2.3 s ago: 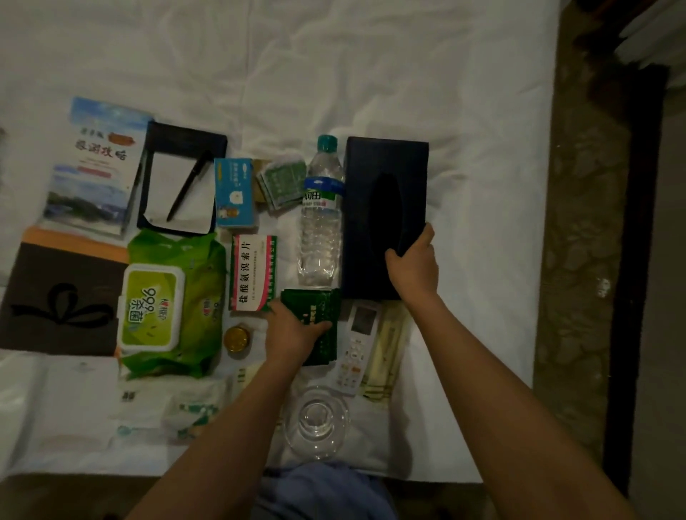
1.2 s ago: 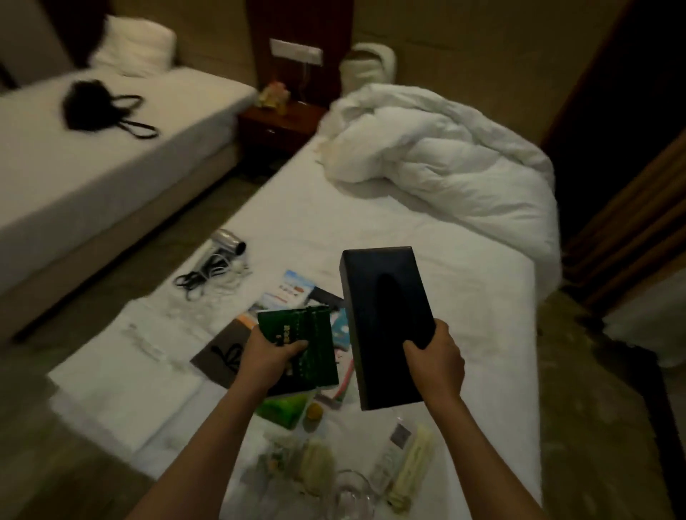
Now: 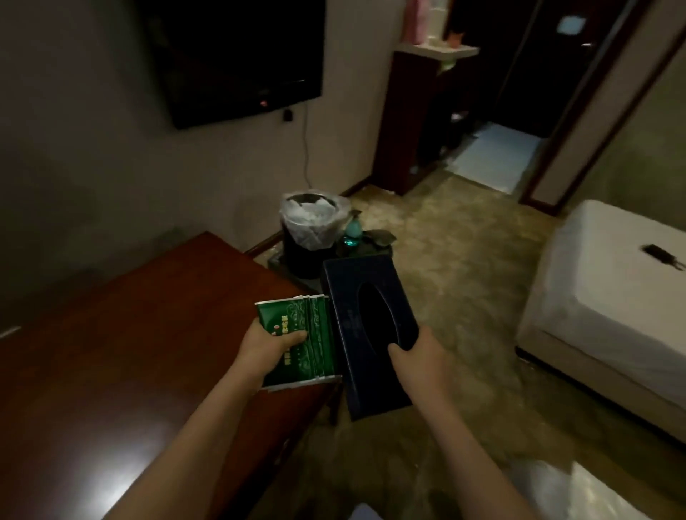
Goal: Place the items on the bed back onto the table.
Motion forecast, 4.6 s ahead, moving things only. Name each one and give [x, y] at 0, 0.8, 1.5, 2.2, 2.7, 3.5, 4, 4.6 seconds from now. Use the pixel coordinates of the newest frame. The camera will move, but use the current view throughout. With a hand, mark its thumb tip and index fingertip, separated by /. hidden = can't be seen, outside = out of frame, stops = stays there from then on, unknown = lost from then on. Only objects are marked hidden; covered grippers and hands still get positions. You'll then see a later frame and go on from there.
dark blue tissue box: [373, 330] [247, 281] [212, 273] [182, 266] [182, 264] [182, 249] stops
stack of green packets: [299, 342] [213, 366] [216, 379] [218, 382] [218, 382] [218, 382] [218, 382] [224, 367]
left hand: [305, 333]/[290, 319] [215, 343]/[198, 348] [200, 341]/[145, 352] [180, 285]/[144, 303] [162, 275]/[117, 282] [153, 254]/[133, 264] [139, 338]/[134, 349] [202, 341]/[192, 355]
right hand: [394, 342]/[404, 329] [264, 278]/[265, 266] [226, 271]/[235, 263] [188, 271]/[215, 246] [196, 248]/[211, 238] [195, 233]/[208, 234] [212, 276]/[216, 268] [192, 331]/[207, 343]

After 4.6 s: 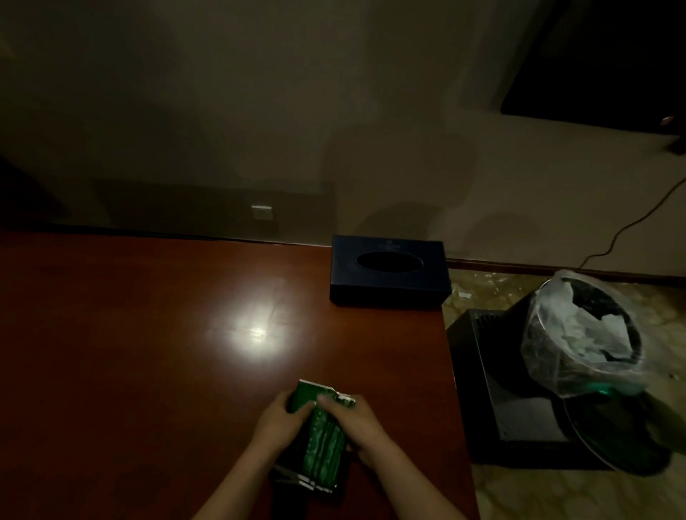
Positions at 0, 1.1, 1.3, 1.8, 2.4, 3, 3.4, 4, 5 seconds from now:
stack of green packets: [317, 436] [356, 372] [354, 365] [358, 360] [399, 260] [393, 253] stops
left hand: [316, 404]/[303, 397] [347, 382]/[321, 329] [352, 382]/[320, 334] [345, 375]/[341, 344] [390, 263]/[379, 262] [385, 250]/[372, 265] [328, 280]/[315, 264] [29, 500]/[18, 463] [378, 276]/[348, 234]
right hand: [310, 398]/[319, 410] [380, 386]/[379, 343] [368, 380]/[379, 332] [384, 370]/[381, 334] [414, 265]/[416, 266] [406, 251]/[411, 263] [396, 274]/[407, 262] [41, 462]/[52, 436] [411, 285]/[440, 254]

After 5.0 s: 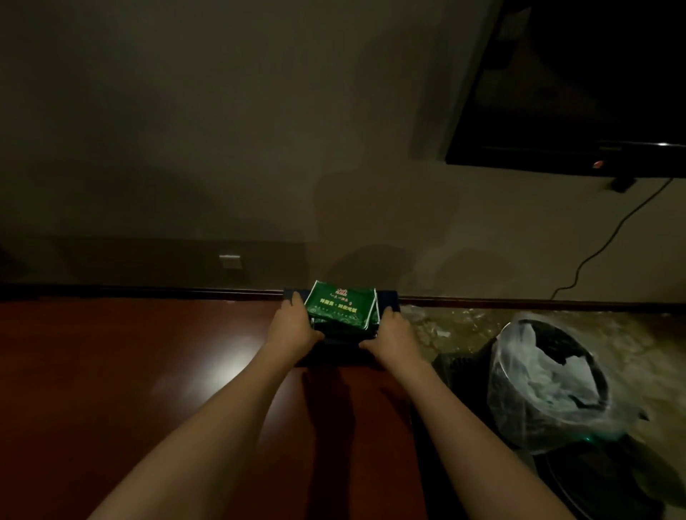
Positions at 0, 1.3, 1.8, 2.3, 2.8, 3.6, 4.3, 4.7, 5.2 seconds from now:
left hand: [323, 335]/[292, 291] outside unknown
right hand: [359, 342]/[389, 306] outside unknown

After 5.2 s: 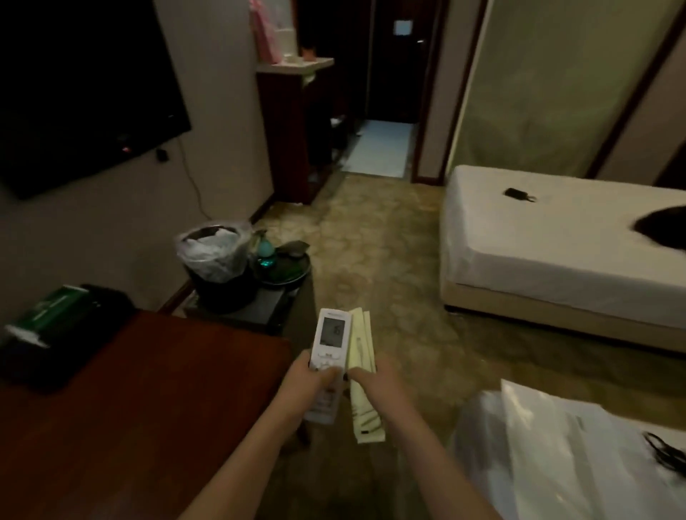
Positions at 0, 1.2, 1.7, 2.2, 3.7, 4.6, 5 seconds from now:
white remote control: [328, 363] [110, 391] [118, 397] [117, 399] [123, 394] [105, 369] [98, 360]
long pale yellow packets: [363, 374] [154, 347] [129, 351] [98, 372] [89, 359] stops
left hand: [338, 366]/[332, 352] [128, 378]/[106, 385] [129, 397]/[104, 393] [127, 391]/[106, 380] [60, 391]/[56, 393] [79, 404]/[90, 402] [65, 395]/[72, 389]
right hand: [349, 368]/[349, 356] [147, 354]/[146, 348] [125, 354]/[125, 353] [112, 356]/[95, 368] [125, 336]/[121, 331] [141, 338]/[137, 344] [134, 328]/[132, 327]

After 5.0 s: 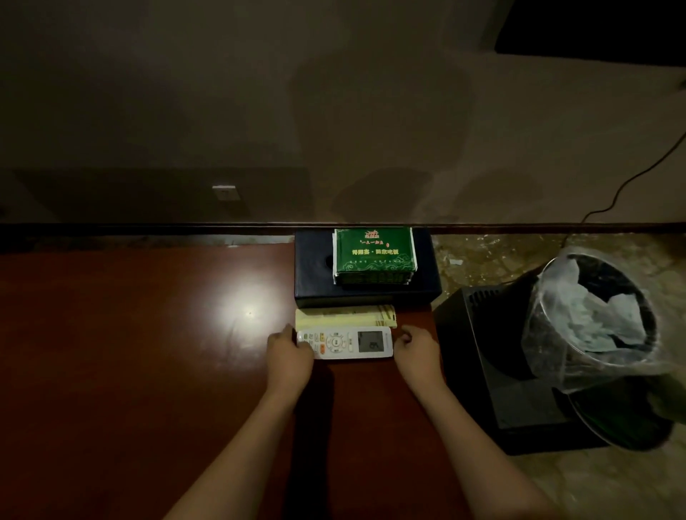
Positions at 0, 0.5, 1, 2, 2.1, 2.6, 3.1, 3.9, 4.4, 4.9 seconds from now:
left hand: [298, 345]/[307, 343] [303, 345]/[318, 338] [231, 398]/[232, 377] unknown
right hand: [402, 338]/[403, 325] [399, 336]/[393, 340] [329, 363]/[322, 344] unknown

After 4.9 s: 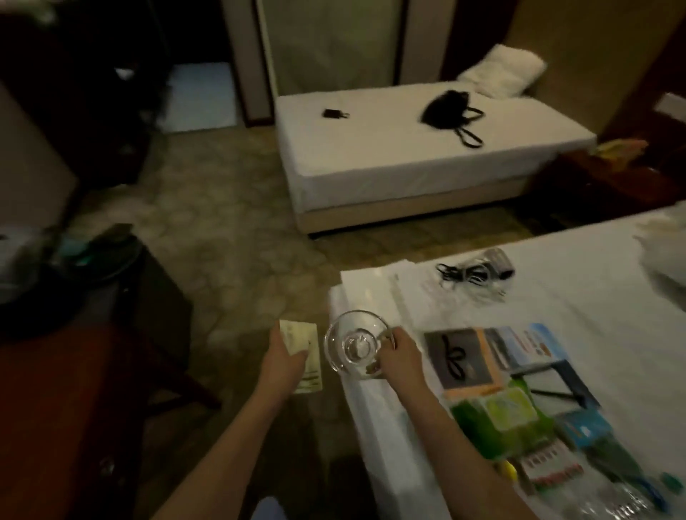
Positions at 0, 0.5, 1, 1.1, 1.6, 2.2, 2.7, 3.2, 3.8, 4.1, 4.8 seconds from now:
clear glass ashtray: [359, 344] [142, 329] [15, 346] outside outside outside outside outside stops
short pale yellow packets: [301, 356] [68, 363] outside outside outside outside outside outside outside outside outside
left hand: [304, 353]/[285, 327] [58, 358]/[19, 337] outside outside outside outside outside outside outside outside outside
right hand: [383, 344]/[376, 346] [151, 321]/[139, 320] [15, 318]/[6, 326] outside outside outside outside outside outside outside outside

